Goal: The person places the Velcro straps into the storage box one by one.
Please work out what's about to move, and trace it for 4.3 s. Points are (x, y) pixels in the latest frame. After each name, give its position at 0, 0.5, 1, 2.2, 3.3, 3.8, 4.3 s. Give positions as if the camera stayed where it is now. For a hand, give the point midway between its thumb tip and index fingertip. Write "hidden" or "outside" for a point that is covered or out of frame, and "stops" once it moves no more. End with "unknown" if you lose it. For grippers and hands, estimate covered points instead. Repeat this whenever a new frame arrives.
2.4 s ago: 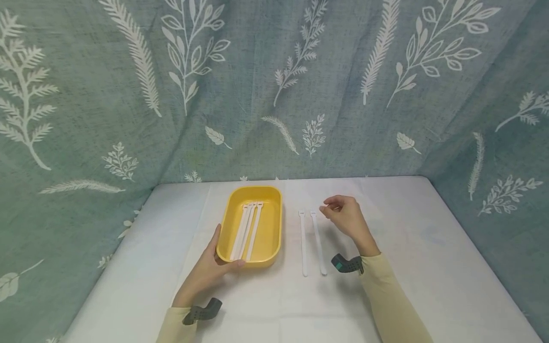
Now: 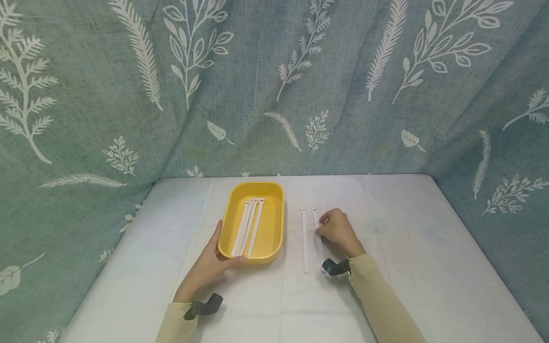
white Velcro strap: (319, 240) (319, 240) (317, 239) (314, 231) (305, 218) (298, 210) (291, 205)
right hand: (308, 227) (309, 228) (307, 227) (306, 218) (298, 206) (292, 199) (284, 194)

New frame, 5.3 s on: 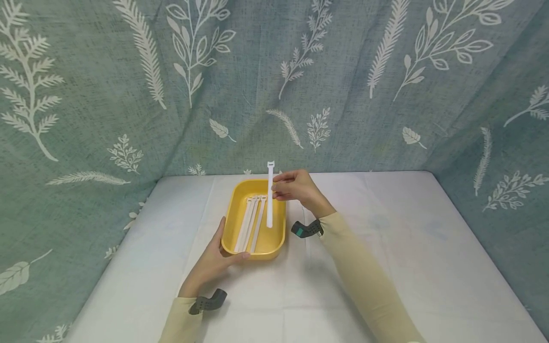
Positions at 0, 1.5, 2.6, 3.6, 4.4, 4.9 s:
white Velcro strap: (270, 194) (247, 205) (246, 215) (246, 220) (246, 224) (247, 225)
right hand: (262, 184) (239, 198) (239, 207) (240, 212) (241, 215) (242, 217)

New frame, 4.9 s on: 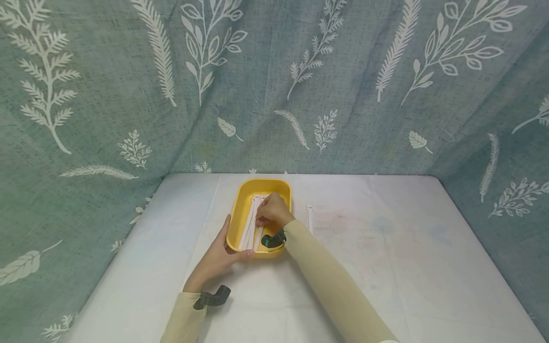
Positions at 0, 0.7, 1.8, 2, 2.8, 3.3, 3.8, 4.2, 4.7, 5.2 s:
white Velcro strap: (311, 226) (311, 226) (311, 226) (311, 226) (311, 226) (311, 226) (331, 224) (331, 224) (330, 225) (326, 225)
right hand: (247, 215) (249, 202) (297, 196) (301, 199) (305, 214) (304, 219) (303, 222) (302, 222) stops

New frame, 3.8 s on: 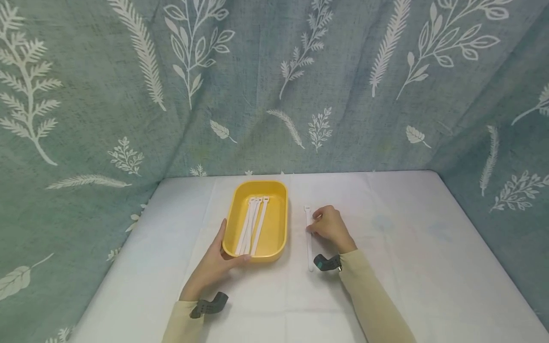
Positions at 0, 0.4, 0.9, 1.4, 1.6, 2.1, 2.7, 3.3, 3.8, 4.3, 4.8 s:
white Velcro strap: (309, 238) (309, 238) (308, 239) (303, 240) (302, 241) (298, 241) (299, 241) (300, 239) stops
right hand: (300, 223) (299, 224) (298, 226) (296, 225) (295, 225) (292, 225) (291, 226) (290, 224) (293, 218) (291, 215) (288, 210)

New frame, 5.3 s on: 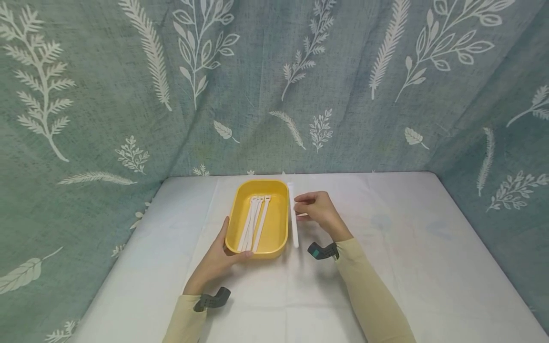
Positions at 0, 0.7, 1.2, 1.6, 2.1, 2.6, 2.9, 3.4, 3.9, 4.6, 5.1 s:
white Velcro strap: (293, 215) (283, 208) (274, 205) (267, 205) (258, 208) (254, 211) (253, 214) (253, 218) stops
right hand: (284, 203) (274, 196) (266, 195) (260, 195) (250, 198) (247, 203) (246, 206) (246, 209) (248, 211) stops

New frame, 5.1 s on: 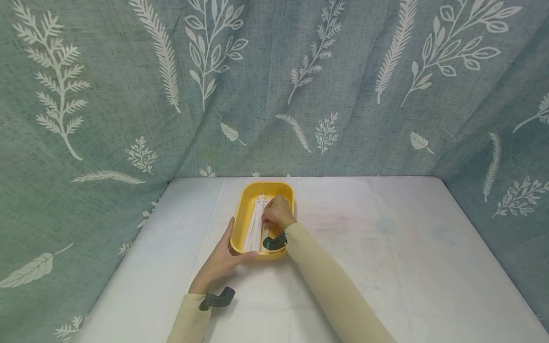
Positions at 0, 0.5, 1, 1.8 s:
right hand: (253, 216) (253, 217) (248, 208) (251, 194)

